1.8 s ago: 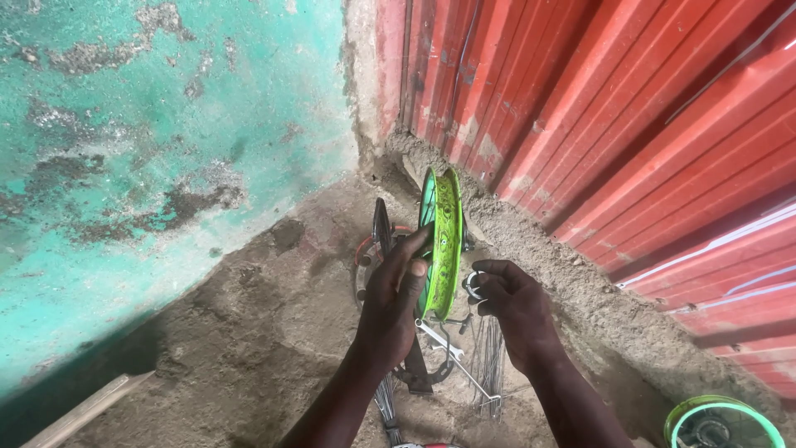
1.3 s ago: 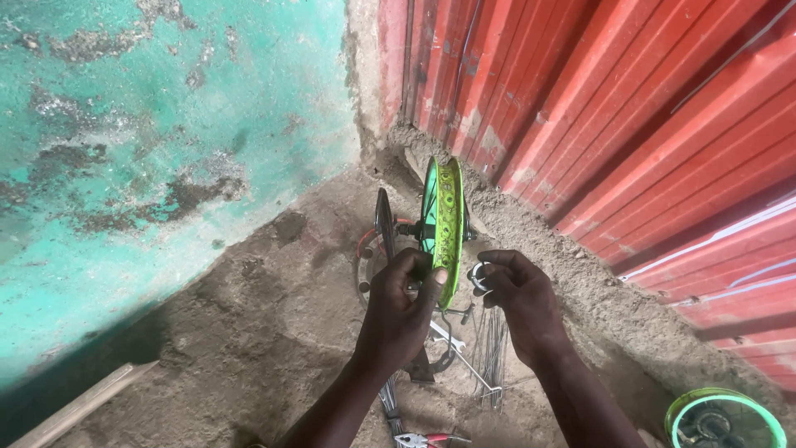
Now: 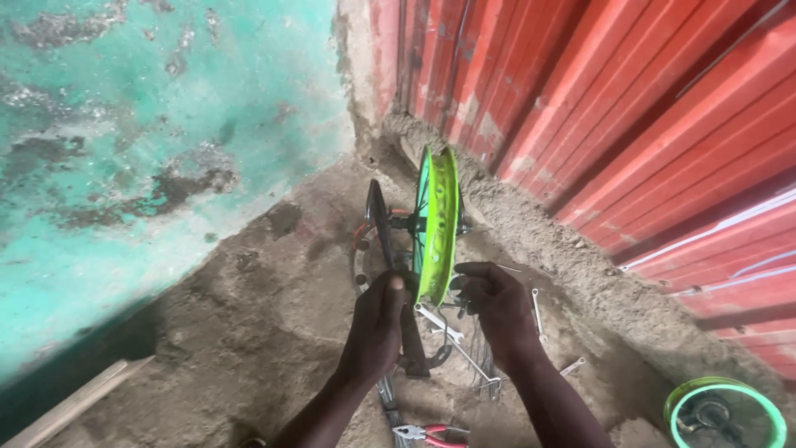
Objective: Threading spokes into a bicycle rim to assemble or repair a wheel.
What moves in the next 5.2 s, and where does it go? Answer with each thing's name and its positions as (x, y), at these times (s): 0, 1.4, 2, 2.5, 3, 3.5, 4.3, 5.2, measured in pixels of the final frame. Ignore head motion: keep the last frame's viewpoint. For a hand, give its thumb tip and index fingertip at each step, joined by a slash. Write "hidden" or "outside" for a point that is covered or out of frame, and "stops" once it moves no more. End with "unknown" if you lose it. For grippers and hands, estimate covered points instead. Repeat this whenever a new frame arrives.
small round metal spoke wrench: (459, 289) (458, 270) (456, 271) (456, 272) (456, 272) (456, 271) (454, 276) hidden
left hand: (395, 280)/(402, 308) (387, 261)/(414, 274) (386, 258)/(415, 271) (364, 252)/(401, 256) (373, 254)/(416, 253) (384, 258)/(413, 262) (409, 288)/(423, 285) (412, 302)/(415, 269)
right hand: (470, 288)/(455, 271) (470, 268)/(463, 257) (467, 268)/(460, 257) (465, 268)/(460, 258) (465, 271)/(458, 259) (468, 267)/(461, 257) (448, 284)/(442, 267) (443, 277)/(442, 256)

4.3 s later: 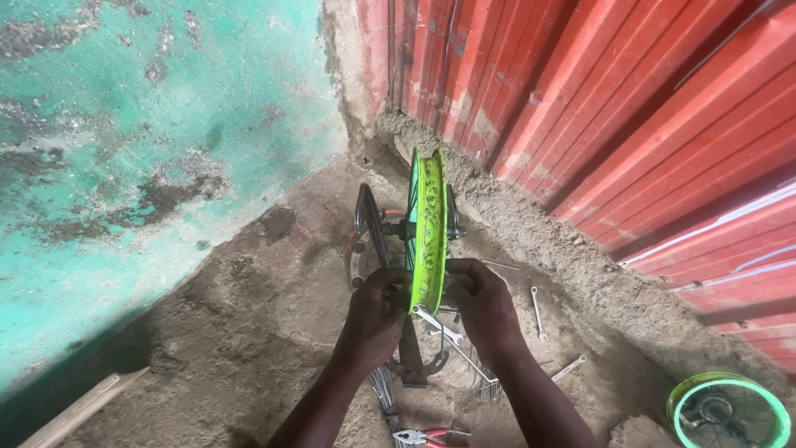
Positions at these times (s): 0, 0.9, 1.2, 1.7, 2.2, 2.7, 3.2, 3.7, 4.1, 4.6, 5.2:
small round metal spoke wrench: (450, 281) hidden hidden hidden hidden (461, 249) (446, 257) (451, 254) (454, 253) (458, 250) (449, 267)
left hand: (405, 294)/(419, 291) (409, 309)/(411, 274) (415, 303)/(423, 269) (410, 304)/(423, 269) (415, 300)/(416, 291) (422, 295)/(419, 267) (419, 304)/(419, 271) (423, 305)/(426, 261) (423, 302)/(423, 267) (417, 296)/(421, 275) (417, 297)/(425, 273)
right hand: (444, 289)/(438, 272) (440, 282)/(438, 260) (440, 276)/(430, 262) (426, 282)/(426, 274) (458, 295)/(451, 292) (459, 258)/(462, 240) (441, 274)/(440, 248) (437, 279)/(426, 272) (443, 277)/(423, 273) (463, 262)/(466, 236) (444, 278)/(440, 258)

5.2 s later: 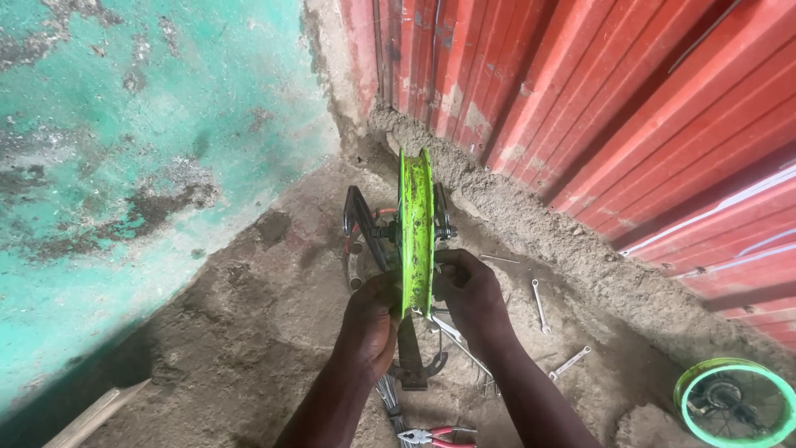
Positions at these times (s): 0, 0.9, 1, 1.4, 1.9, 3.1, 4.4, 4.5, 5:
small round metal spoke wrench: (440, 270) (440, 271) (440, 271) hidden hidden hidden (448, 257) (452, 255) (436, 264)
left hand: (409, 302)/(416, 277) (409, 308)/(407, 271) (409, 302)/(409, 271) (408, 305)/(409, 270) (415, 299)/(414, 273) (420, 304)/(424, 271) (406, 308)/(420, 287) (401, 300)/(384, 314) (409, 296)/(420, 283)
right hand: (436, 282)/(431, 260) (446, 281)/(427, 268) (443, 281)/(428, 270) (435, 279)/(419, 272) (437, 286)/(419, 284) (429, 285)/(423, 261) (453, 258)/(448, 246) (456, 261)/(456, 244) (438, 274)/(433, 252)

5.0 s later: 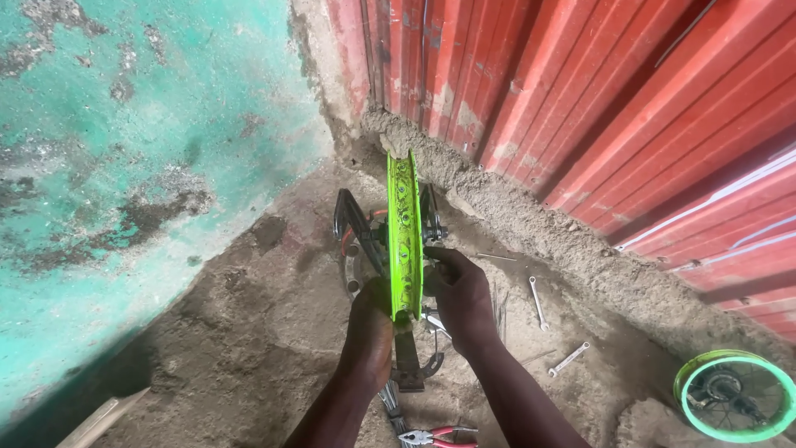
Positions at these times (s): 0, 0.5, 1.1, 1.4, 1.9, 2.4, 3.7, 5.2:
left hand: (403, 298)/(414, 284) (402, 310)/(420, 275) (406, 303)/(409, 276) (403, 301)/(398, 279) (404, 311)/(415, 270) stops
right hand: (432, 275)/(427, 253) (424, 283)/(415, 265) (421, 284)/(406, 275) (435, 284)/(409, 271) (445, 272)/(441, 247) (440, 273)/(432, 251) (415, 286)/(404, 282) (418, 279)/(408, 266)

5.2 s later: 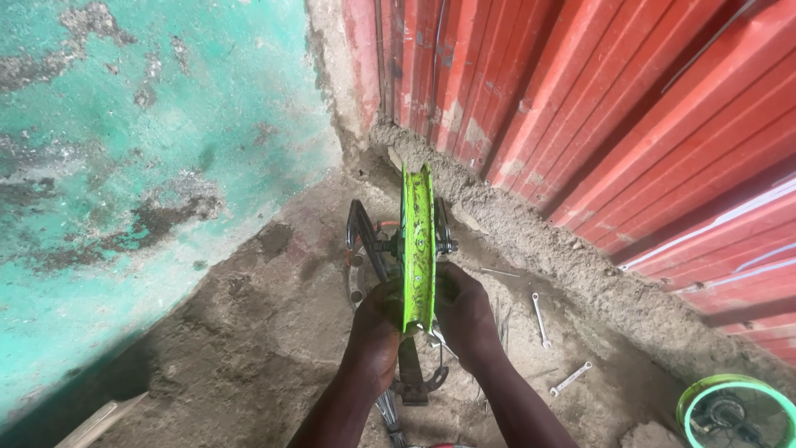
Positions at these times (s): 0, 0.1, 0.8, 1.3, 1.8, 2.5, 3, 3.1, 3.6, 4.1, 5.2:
left hand: (412, 312)/(425, 283) (410, 313)/(422, 280) (408, 322)/(417, 279) (407, 312)/(417, 282) (410, 315)/(419, 281) (411, 311)/(421, 282) (420, 311)/(421, 283) (422, 305)/(427, 287) (415, 317)/(413, 290) (420, 313)/(407, 275) (418, 324)/(421, 285)
right hand: (427, 289)/(417, 276) (436, 283)/(420, 274) (440, 301)/(418, 285) (431, 299)/(417, 297) (430, 302)/(418, 297) (422, 299)/(409, 285) (427, 289)/(418, 273) (423, 292)/(420, 273) (430, 293)/(417, 283) (443, 283)/(435, 264) (430, 292)/(416, 290)

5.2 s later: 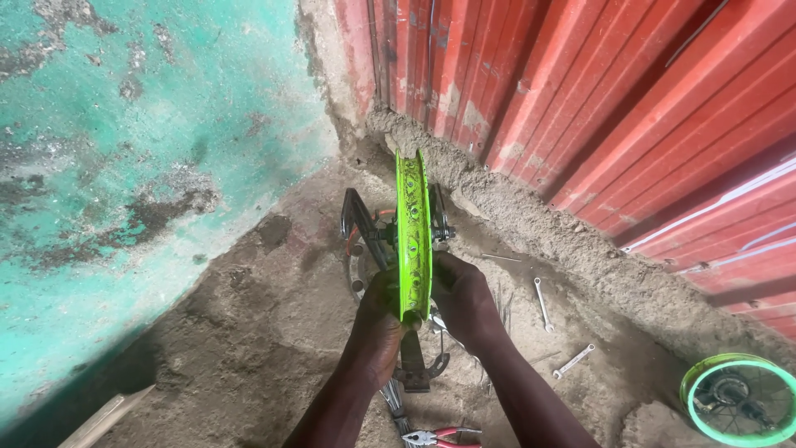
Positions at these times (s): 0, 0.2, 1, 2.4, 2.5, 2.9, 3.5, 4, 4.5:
left hand: (416, 311)/(418, 272) (421, 301)/(409, 276) (396, 305)/(407, 288) (413, 288)/(419, 287) (413, 290)/(418, 285) (409, 301)/(412, 298) (402, 294)/(384, 310) (421, 284)/(425, 291) (404, 297)/(383, 309)
right hand: (427, 279)/(414, 277) (432, 275)/(416, 276) (452, 274)/(441, 251) (430, 285)/(414, 273) (428, 285)/(413, 265) (438, 294)/(427, 295) (432, 277)/(417, 267) (436, 285)/(415, 269) (435, 283)/(427, 262)

